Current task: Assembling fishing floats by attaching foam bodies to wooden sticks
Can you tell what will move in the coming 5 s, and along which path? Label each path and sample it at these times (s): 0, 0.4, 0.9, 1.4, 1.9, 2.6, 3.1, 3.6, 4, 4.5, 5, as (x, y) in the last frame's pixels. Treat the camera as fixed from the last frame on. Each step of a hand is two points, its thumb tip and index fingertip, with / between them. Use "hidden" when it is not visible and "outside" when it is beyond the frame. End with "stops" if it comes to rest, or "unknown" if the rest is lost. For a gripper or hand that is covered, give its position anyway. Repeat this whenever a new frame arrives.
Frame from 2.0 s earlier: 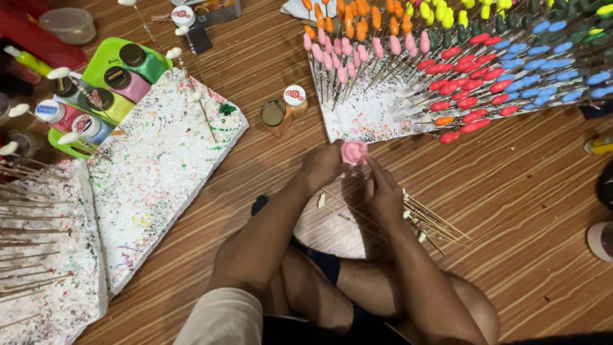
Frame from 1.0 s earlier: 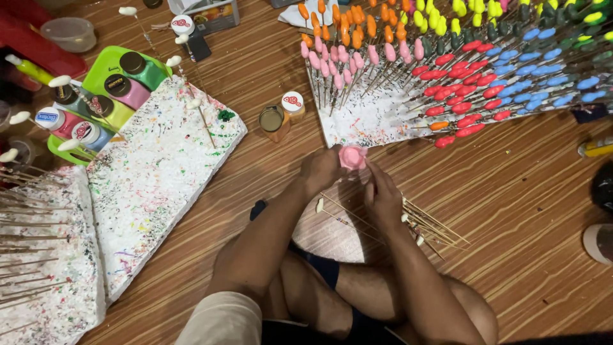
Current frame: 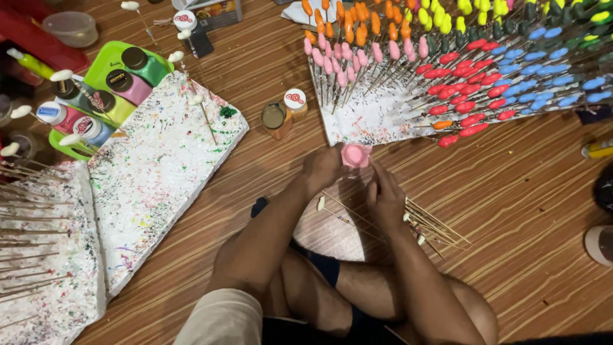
wooden stick float with pink foam body: (374, 174) (372, 173) (370, 175) (375, 173) (371, 175) (371, 176) (371, 177) (370, 177) (371, 176) (372, 176) (380, 187)
small jar of pink paint: (355, 156) (355, 155) (356, 156) (356, 157) (356, 156) (356, 158) (355, 157) (359, 156) (364, 156) (374, 160) (374, 160)
left hand: (349, 169)/(343, 150) (347, 170)/(344, 151) (347, 171)/(344, 152) (347, 171)/(344, 152) (347, 171)/(345, 151) (346, 171)/(342, 150) (347, 171)/(346, 153) (348, 170)/(346, 149) (347, 170)/(345, 148) (342, 166)/(338, 162) (380, 169)/(385, 165)
right hand: (375, 178)/(370, 161) (373, 178)/(369, 160) (371, 182)/(364, 162) (379, 178)/(374, 160) (372, 180)/(366, 161) (371, 183)/(364, 162) (370, 181)/(365, 165) (368, 184)/(364, 165) (370, 184)/(366, 164) (369, 180)/(364, 160) (385, 169)/(389, 158)

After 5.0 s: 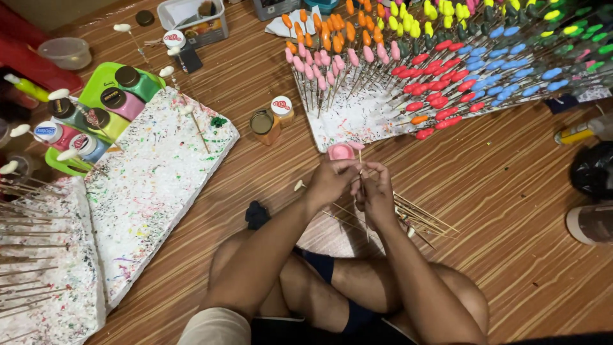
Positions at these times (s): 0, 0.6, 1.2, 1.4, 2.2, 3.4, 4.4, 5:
wooden stick float with pink foam body: (363, 190) (355, 184) (350, 184) (350, 183) (350, 185) (350, 186) (349, 181) (349, 180)
wooden stick float with white foam body: hidden hidden hidden hidden hidden (406, 199) (424, 175) (390, 175)
left hand: (361, 171)/(366, 168) (350, 164)/(353, 158) (346, 163)/(351, 157) (348, 163)/(353, 158) (348, 163)/(350, 160) (347, 165)/(351, 162) (346, 159)/(347, 156) (349, 156)/(349, 154)
right hand: (368, 172)/(371, 161) (405, 184)/(403, 179) (394, 206)/(395, 202) (393, 204)/(395, 200) (386, 207)/(386, 199) (385, 197)/(388, 189) (416, 163)/(423, 148) (371, 169)/(375, 168)

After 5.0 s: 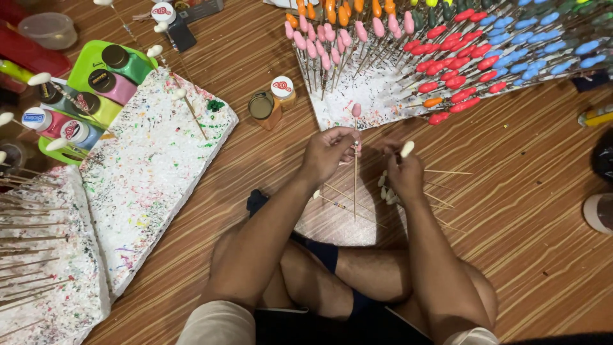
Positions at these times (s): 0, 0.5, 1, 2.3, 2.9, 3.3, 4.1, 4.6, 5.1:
wooden stick float with pink foam body: (356, 162) (368, 159) (377, 163) (377, 164) (376, 164) (370, 134) (340, 108) (340, 106) (345, 110)
wooden stick float with white foam body: (400, 156) (457, 145) (442, 144) (443, 145) (441, 143) (477, 149) (407, 145) (396, 146) (392, 146)
left hand: (357, 136)/(357, 133) (363, 126)/(368, 126) (377, 128)/(380, 128) (376, 132)/(380, 131) (376, 131)/(379, 129) (372, 133)/(369, 126) (337, 111)/(338, 109) (338, 107)/(347, 99) (337, 112)/(349, 108)
right hand: (380, 149)/(384, 149) (441, 129)/(431, 124) (418, 128)/(413, 121) (416, 130)/(411, 124) (413, 131)/(408, 126) (458, 134)/(448, 130) (376, 143)/(372, 140) (371, 145)/(366, 141) (367, 145)/(364, 140)

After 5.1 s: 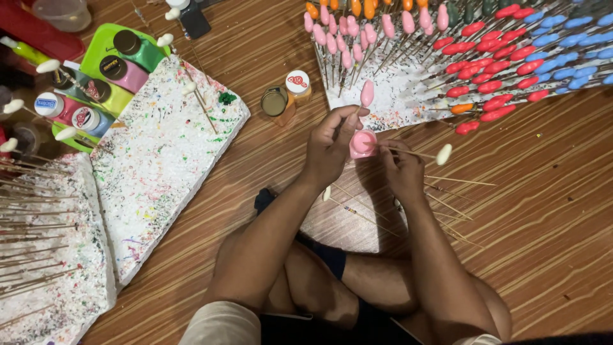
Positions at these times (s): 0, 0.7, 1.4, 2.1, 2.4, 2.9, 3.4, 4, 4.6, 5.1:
wooden stick float with pink foam body: (360, 115) (394, 150) (394, 151) (354, 119) (354, 120) (382, 144) (389, 147) (390, 148) (387, 141) (346, 111)
wooden stick float with white foam body: (409, 151) (498, 168) (498, 167) (416, 153) (411, 152) (477, 147) (472, 147) (475, 148) (480, 146) (425, 135)
left hand: (352, 117)/(365, 112) (386, 153)/(393, 160) (386, 155)/(392, 161) (349, 119)/(365, 119) (349, 122)/(367, 118) (373, 147)/(386, 149) (380, 153)/(390, 158) (381, 153)/(391, 158) (381, 145)/(391, 149) (343, 118)/(357, 111)
right hand: (382, 149)/(379, 144) (476, 158)/(469, 149) (472, 155)/(468, 149) (386, 148)/(382, 146) (384, 151)/(381, 147) (469, 145)/(461, 135) (462, 147)/(455, 139) (465, 144)/(458, 136) (437, 133)/(433, 132) (400, 132)/(404, 133)

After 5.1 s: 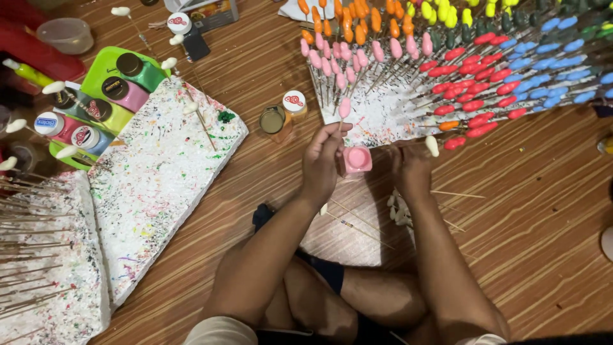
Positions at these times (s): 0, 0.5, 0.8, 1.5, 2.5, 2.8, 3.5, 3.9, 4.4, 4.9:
wooden stick float with pink foam body: (340, 129) (342, 122) (346, 123) (347, 124) (348, 123) (347, 122) (362, 132) (392, 152) (394, 147) (470, 126)
wooden stick float with white foam body: (416, 149) (427, 146) (434, 144) (425, 144) (428, 141) (427, 141) (407, 116) (385, 134) (366, 131) (323, 125)
left hand: (338, 136)/(351, 128) (339, 133)/(343, 122) (343, 135)/(346, 125) (344, 135)/(347, 125) (344, 134)/(348, 125) (343, 133)/(347, 124) (361, 138)/(366, 131) (389, 161)/(394, 155) (386, 157)/(390, 148) (333, 147)/(347, 141)
right hand: (392, 147)/(395, 147) (410, 139)/(413, 140) (413, 139)/(418, 140) (409, 140)/(414, 140) (409, 137)/(411, 141) (409, 139)/(411, 144) (406, 143)/(418, 116) (382, 167)/(380, 162) (370, 174)/(370, 169) (428, 134)/(431, 137)

